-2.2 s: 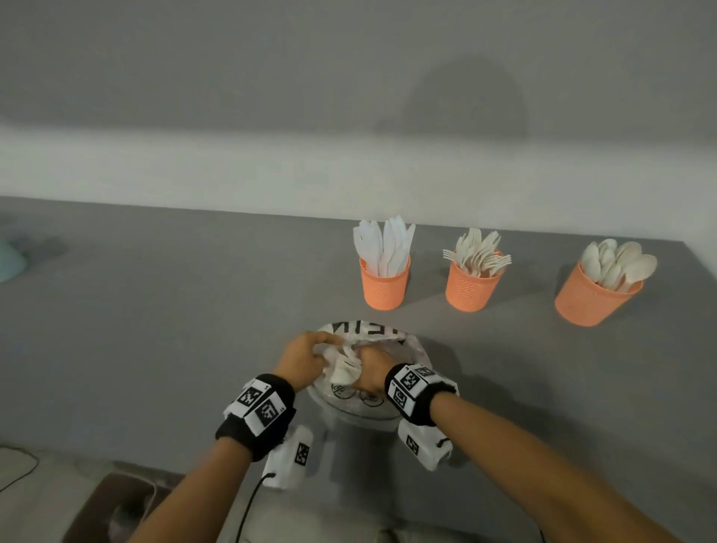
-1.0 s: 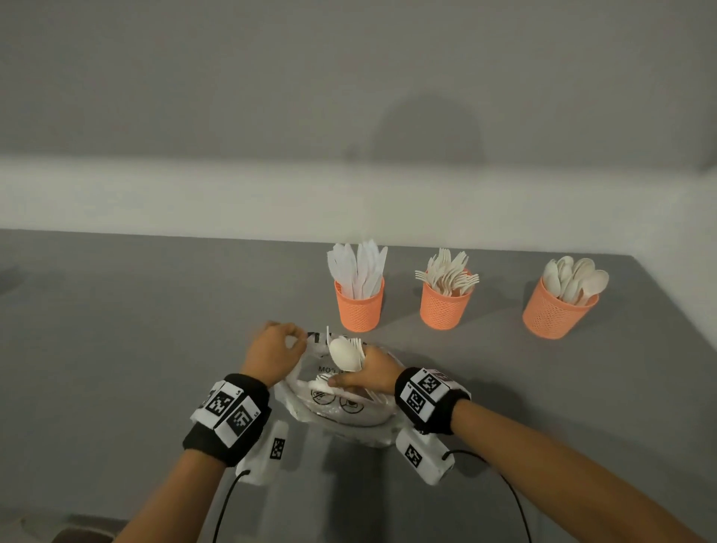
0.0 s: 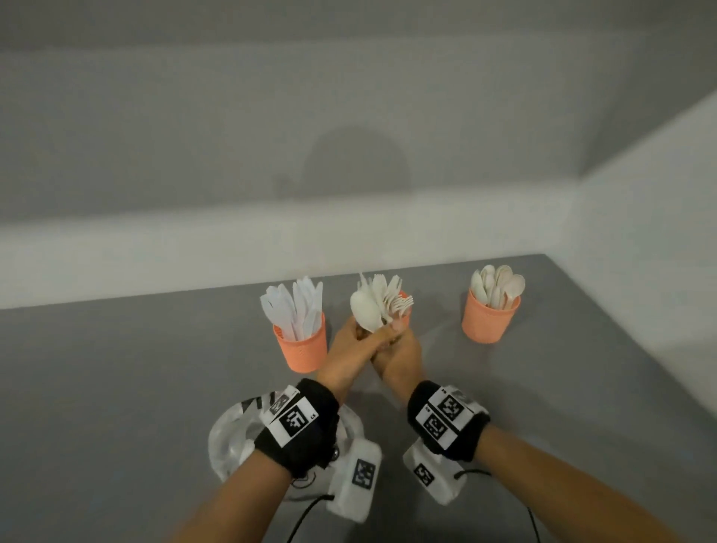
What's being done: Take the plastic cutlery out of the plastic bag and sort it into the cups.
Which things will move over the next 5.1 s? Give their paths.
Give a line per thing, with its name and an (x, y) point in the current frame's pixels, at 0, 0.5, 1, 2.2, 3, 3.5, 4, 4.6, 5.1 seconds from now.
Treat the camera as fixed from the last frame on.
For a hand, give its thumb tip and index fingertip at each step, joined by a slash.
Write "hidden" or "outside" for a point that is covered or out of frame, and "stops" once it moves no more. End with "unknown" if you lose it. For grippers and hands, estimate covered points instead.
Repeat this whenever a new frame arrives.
small bunch of white plastic cutlery: (374, 322) (387, 341) (379, 344) (386, 338) (396, 338) (398, 348) (411, 347) (455, 351) (485, 354)
small bunch of white plastic forks: hidden hidden hidden hidden (334, 305) (372, 352) (354, 317) (396, 332) (441, 326)
left hand: (401, 322)/(397, 319) (384, 290)/(400, 307) (352, 284)/(351, 298) (292, 293)/(279, 279) (331, 283)/(333, 286) (372, 302)/(401, 322) (350, 294)/(368, 303) (415, 302)/(411, 330) (472, 311)/(468, 325)
right hand: (360, 332)/(362, 312) (364, 342)/(364, 351) (356, 346)/(356, 350) (371, 331)/(359, 337) (398, 328)/(378, 342) (394, 317)/(389, 351) (396, 335)/(383, 346) (445, 326)/(424, 349) (466, 324)/(450, 342)

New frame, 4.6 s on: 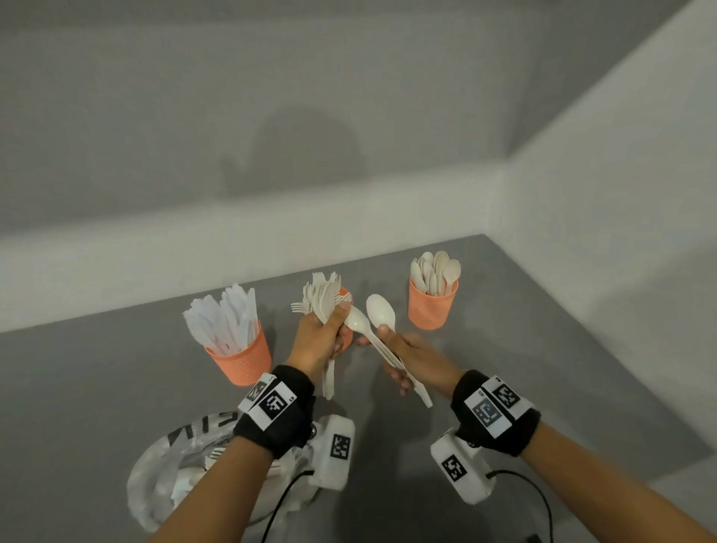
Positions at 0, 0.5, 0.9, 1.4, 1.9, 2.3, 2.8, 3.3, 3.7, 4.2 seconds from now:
clear printed plastic bag: (199, 470) (199, 470) (199, 470) (199, 470) (199, 470) (199, 470) (199, 470) (199, 470) (233, 472) (229, 475)
small bunch of white plastic cutlery: (390, 347) (418, 346) (457, 315) (483, 237) (457, 273) hidden hidden hidden hidden hidden
small bunch of white plastic forks: (328, 336) (374, 323) (364, 314) (302, 278) (321, 288) hidden hidden hidden hidden hidden
large bunch of white plastic cutlery: (202, 476) (202, 476) (202, 476) (202, 476) (202, 476) (202, 476) (202, 476) (202, 476) (218, 479) (211, 479)
left hand: (346, 301)/(342, 332) (404, 304)/(400, 319) (382, 284)/(390, 300) (287, 246)/(311, 269) (323, 277)/(323, 287) (325, 276)/(314, 256) (364, 285)/(328, 266) (214, 312)/(211, 310) (197, 478)/(197, 466) (169, 510)/(185, 455)
right hand: (376, 323)/(360, 349) (397, 319)/(384, 338) (436, 289)/(423, 303) (477, 216)/(467, 226) (449, 264)/(454, 250) (439, 262)/(435, 249) (418, 263)/(425, 251) (252, 355)/(241, 355) (243, 498)/(240, 455) (213, 486)/(223, 458)

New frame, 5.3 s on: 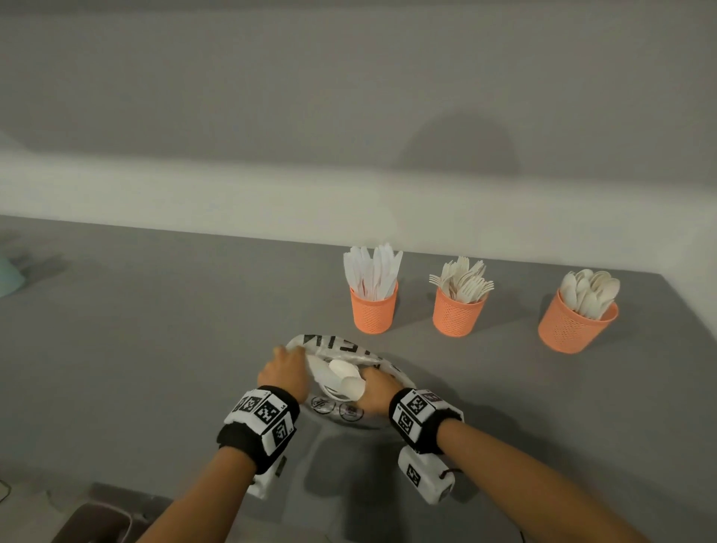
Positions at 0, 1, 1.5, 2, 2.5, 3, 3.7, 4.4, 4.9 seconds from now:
clear printed plastic bag: (347, 381) (376, 354) stops
large bunch of white plastic cutlery: (342, 380) (437, 274) (464, 296) (458, 314) (483, 330) (526, 301) (482, 321) (476, 335) (480, 331)
white plastic knife: hidden hidden hidden hidden hidden hidden hidden (447, 318) (393, 248)
left hand: (301, 366)/(302, 353) (358, 304)/(380, 312) (422, 295)/(464, 323) (481, 308)/(470, 295) (483, 286)/(491, 310) (450, 315)/(485, 368) (473, 269)/(468, 272) (443, 280)/(443, 284) (377, 216)/(380, 217)
right hand: (341, 394)/(343, 378) (411, 282)/(416, 277) (431, 302)/(443, 295) (428, 335)/(429, 320) (451, 326)/(455, 332) (489, 294)/(492, 299) (456, 345)/(457, 338) (450, 341)/(447, 336) (453, 331)/(449, 327)

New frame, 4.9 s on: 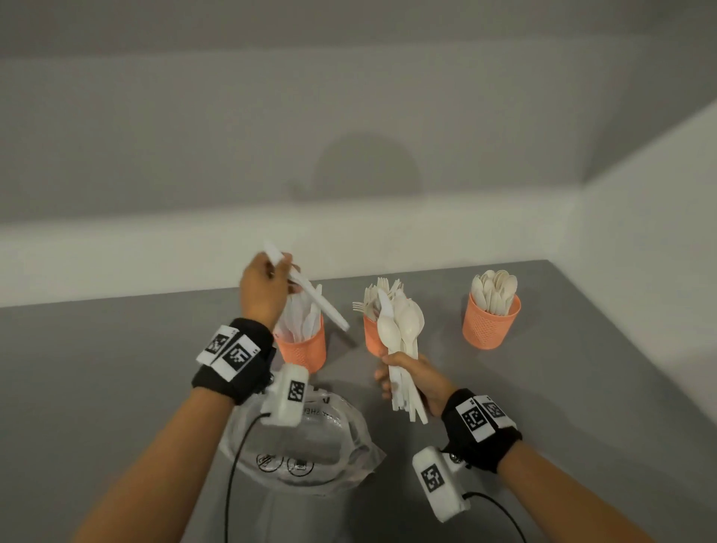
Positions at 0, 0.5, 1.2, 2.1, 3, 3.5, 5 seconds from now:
large bunch of white plastic cutlery: (402, 356) (396, 350) (381, 352) (389, 345) (366, 335) (389, 348) (388, 351)
left hand: (283, 258)/(286, 257) (291, 292)/(288, 264) (350, 295)/(348, 301) (291, 300)/(293, 296) (386, 310)/(371, 299) (362, 291)/(362, 299) (296, 307)/(293, 294)
right hand: (380, 359)/(376, 355) (381, 361)/(364, 352) (367, 360)/(346, 353) (363, 344)/(367, 350) (351, 360)/(350, 351) (368, 355)/(364, 354) (368, 352)/(350, 342)

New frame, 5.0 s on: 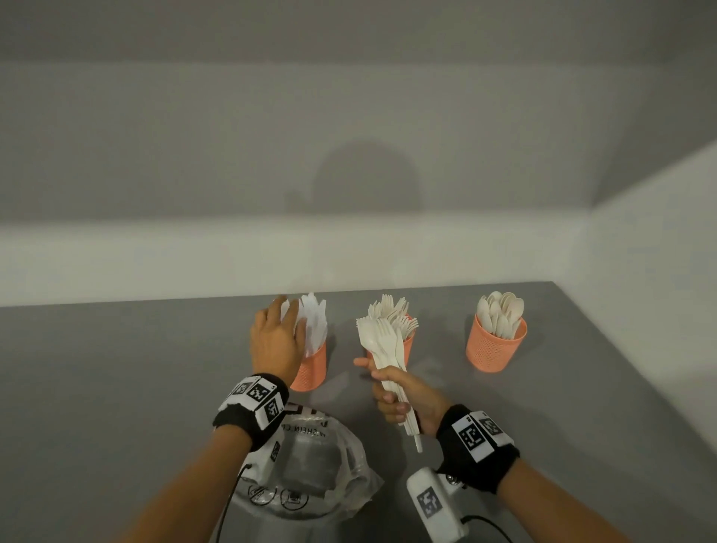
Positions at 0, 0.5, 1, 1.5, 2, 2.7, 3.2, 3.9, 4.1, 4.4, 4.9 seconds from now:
large bunch of white plastic cutlery: (392, 373) (381, 383) (403, 379) (403, 371) (400, 363) (390, 371) (393, 371) (395, 381) (395, 382) (412, 377) (419, 382)
white plastic knife: hidden (367, 368) (326, 302) (290, 316) hidden hidden hidden hidden hidden hidden hidden
stack of white plastic forks: hidden hidden hidden hidden hidden hidden (361, 358) (366, 372) (367, 369) (368, 364) (373, 369)
left hand: (299, 322)/(296, 309) (352, 322)/(353, 326) (275, 260)/(286, 257) (283, 295)/(282, 289) (344, 311)/(330, 292) (399, 329)/(402, 338) (370, 349)/(386, 365) (410, 347)/(405, 336) (403, 349)/(398, 343) (388, 316)/(397, 339) (402, 335)/(406, 351)
right hand: (371, 373)/(353, 362) (363, 392)/(357, 387) (384, 376)/(364, 367) (384, 370)/(378, 365) (383, 364)/(378, 356) (370, 368)/(363, 375) (380, 360)/(374, 368) (366, 395)/(380, 401) (370, 390)/(373, 401) (396, 354)/(378, 369) (399, 353)/(388, 372)

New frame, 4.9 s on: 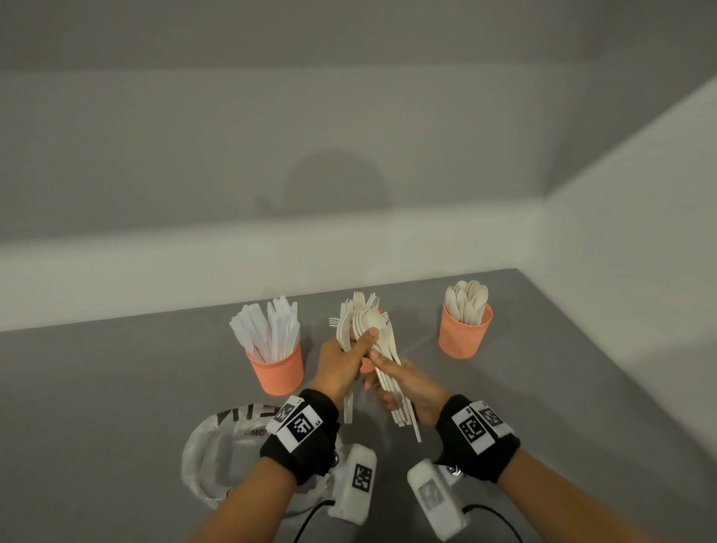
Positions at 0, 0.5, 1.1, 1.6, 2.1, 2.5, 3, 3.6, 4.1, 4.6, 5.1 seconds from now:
large bunch of white plastic cutlery: (391, 373) (405, 380) (401, 391) (392, 394) (415, 407) (453, 379) (520, 289) (499, 276) (490, 288) hidden hidden
stack of white plastic forks: (346, 364) (318, 361) (350, 364) (372, 383) (398, 394) (435, 352) (373, 333) (347, 288) (350, 298) hidden hidden
left hand: (372, 329)/(377, 344) (327, 327)/(332, 341) (376, 339)/(378, 351) (362, 345)/(368, 351) (405, 352)/(397, 368) (430, 335)/(421, 327) (380, 304)/(385, 325) (342, 259)/(364, 284) (357, 279)/(355, 287) (371, 282)/(368, 276) (395, 322)/(369, 308)
right hand: (370, 347)/(361, 366) (383, 362)/(366, 367) (369, 367)/(356, 387) (365, 362)/(354, 389) (377, 373)/(379, 391) (423, 362)/(418, 352) (533, 252)/(516, 269) (514, 246)/(500, 262) (497, 267)/(492, 272) (464, 273)/(461, 266) (450, 298)/(452, 278)

